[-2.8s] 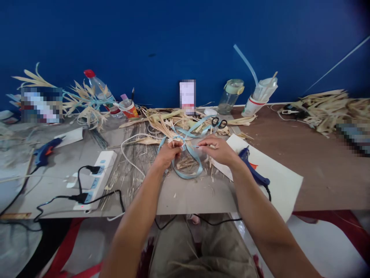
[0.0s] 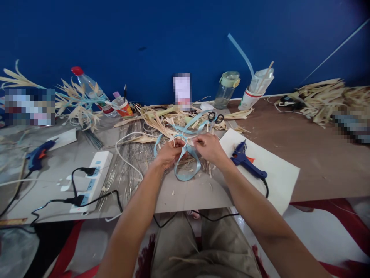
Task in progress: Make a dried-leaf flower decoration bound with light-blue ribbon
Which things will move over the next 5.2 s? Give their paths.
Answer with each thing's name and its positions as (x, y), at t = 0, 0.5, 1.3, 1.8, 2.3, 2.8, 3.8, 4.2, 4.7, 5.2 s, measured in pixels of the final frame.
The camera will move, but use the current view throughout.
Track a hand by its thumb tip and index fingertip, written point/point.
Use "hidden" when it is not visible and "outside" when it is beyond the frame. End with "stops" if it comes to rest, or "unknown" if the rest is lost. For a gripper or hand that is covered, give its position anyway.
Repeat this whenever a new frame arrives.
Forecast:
dried-leaf flower sprig on a wire stem: (179, 139) (180, 140) (170, 133) (168, 130) (167, 130) (170, 130) (139, 126) (166, 126) (166, 127) (173, 130)
long light-blue ribbon: (195, 157) (196, 157) (191, 153) (178, 147) (184, 155) (203, 141) (200, 151) (234, 134) (209, 132) (199, 133)
left hand: (189, 148)/(183, 144) (189, 145)/(185, 145) (178, 139)/(173, 137) (174, 138)/(168, 134) (175, 139)/(169, 135) (177, 140)/(172, 135) (154, 129)/(148, 130) (174, 137)/(167, 133) (172, 136)/(167, 133) (179, 140)/(173, 138)
right hand: (195, 143)/(192, 145) (193, 143)/(191, 146) (205, 129)/(205, 125) (172, 150)/(178, 151) (185, 143)/(185, 146) (219, 152)/(222, 147) (250, 197)/(239, 191) (243, 96)/(251, 87) (182, 148)/(188, 125) (198, 134)/(196, 134)

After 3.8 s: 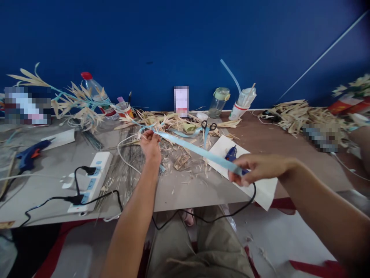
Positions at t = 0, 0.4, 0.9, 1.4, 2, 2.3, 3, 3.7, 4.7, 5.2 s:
dried-leaf flower sprig on a wire stem: (145, 128) (169, 130) (168, 130) (175, 133) (178, 135) (176, 135) (174, 134) (181, 137) stops
long light-blue ribbon: (199, 151) (227, 139) (207, 136) (198, 136) (200, 138) (201, 137) (191, 140) (205, 149) (211, 140) (211, 140)
left hand: (158, 131)/(151, 133) (176, 139)/(169, 136) (174, 139)/(169, 136) (180, 142)/(174, 140) (182, 145)/(177, 142) (183, 145)/(177, 142) (177, 142)/(173, 139) (182, 144)/(178, 141) (181, 142)/(177, 138) (178, 138)/(175, 136)
right hand: (242, 187)/(233, 184) (234, 108)/(240, 101) (183, 149)/(188, 130) (197, 137)/(195, 138) (196, 133)/(198, 134) (195, 134)/(197, 135) (192, 138)/(193, 139) (189, 136)/(191, 137) (185, 151)/(185, 152) (180, 144)/(180, 135)

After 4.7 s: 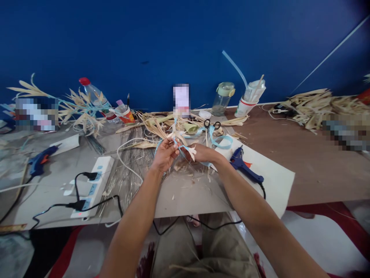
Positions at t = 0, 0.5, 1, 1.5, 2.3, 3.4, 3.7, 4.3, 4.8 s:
dried-leaf flower sprig on a wire stem: (177, 141) (177, 139) (179, 138) (184, 140) (179, 138) (177, 139) (176, 138) (176, 140) (169, 139)
right hand: (185, 155)/(186, 155) (179, 148)/(179, 138) (177, 146)/(178, 148) (183, 151)/(186, 152) (180, 144)/(183, 148) stops

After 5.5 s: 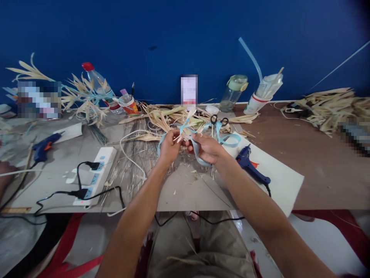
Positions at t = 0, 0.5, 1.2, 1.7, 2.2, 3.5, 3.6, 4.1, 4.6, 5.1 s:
long light-blue ribbon: (198, 155) (218, 141) (218, 142) (218, 142) (220, 140) (221, 144) stops
right hand: (189, 134)/(191, 139) (188, 137)/(196, 142) (188, 142)/(197, 145) (189, 143)/(196, 145) (190, 142)/(197, 144) (182, 140)/(184, 136) (181, 141)/(182, 136) (182, 146)/(181, 145) (184, 141)/(186, 142) (184, 140)/(184, 142)

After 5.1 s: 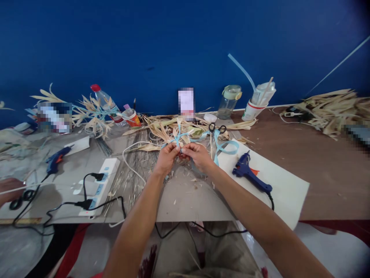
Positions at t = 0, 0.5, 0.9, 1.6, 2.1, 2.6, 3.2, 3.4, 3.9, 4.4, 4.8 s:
long light-blue ribbon: (217, 154) (216, 155) (214, 155) (214, 155) (215, 155) (201, 170) (216, 159) stops
right hand: (181, 150)/(183, 152) (183, 151)/(182, 152) (181, 152)/(184, 153) (183, 153)/(185, 158) (184, 152)/(184, 155) (185, 146)/(186, 146) (184, 150)/(184, 152) (186, 145)/(187, 148) (187, 144)/(188, 147) (183, 147)/(184, 143) (186, 147)/(186, 145)

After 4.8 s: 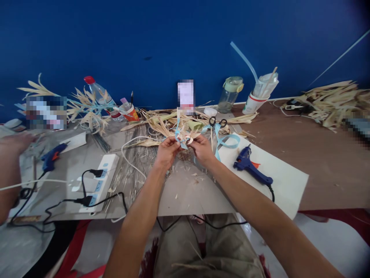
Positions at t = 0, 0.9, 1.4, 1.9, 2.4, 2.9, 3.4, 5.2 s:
dried-leaf flower sprig on a wire stem: (182, 136) (180, 137) (178, 137) (177, 137) (177, 135) (179, 136) (183, 137) (174, 135)
long light-blue ribbon: (217, 151) (218, 152) (218, 152) (218, 152) (218, 151) (219, 147) (219, 149) (198, 163)
left hand: (183, 143)/(179, 140) (181, 143)/(178, 139) (182, 143)/(179, 139) (179, 142)/(175, 139) (179, 142)/(176, 139) (181, 143)/(178, 140) (186, 146)/(183, 142) (175, 141)/(172, 138)
right hand: (186, 141)/(187, 139) (186, 138)/(187, 138) (186, 139)/(188, 137) (181, 142)/(180, 145) (184, 140)/(185, 137) (190, 140)/(185, 135) (191, 138)/(190, 140) (197, 110)/(199, 110)

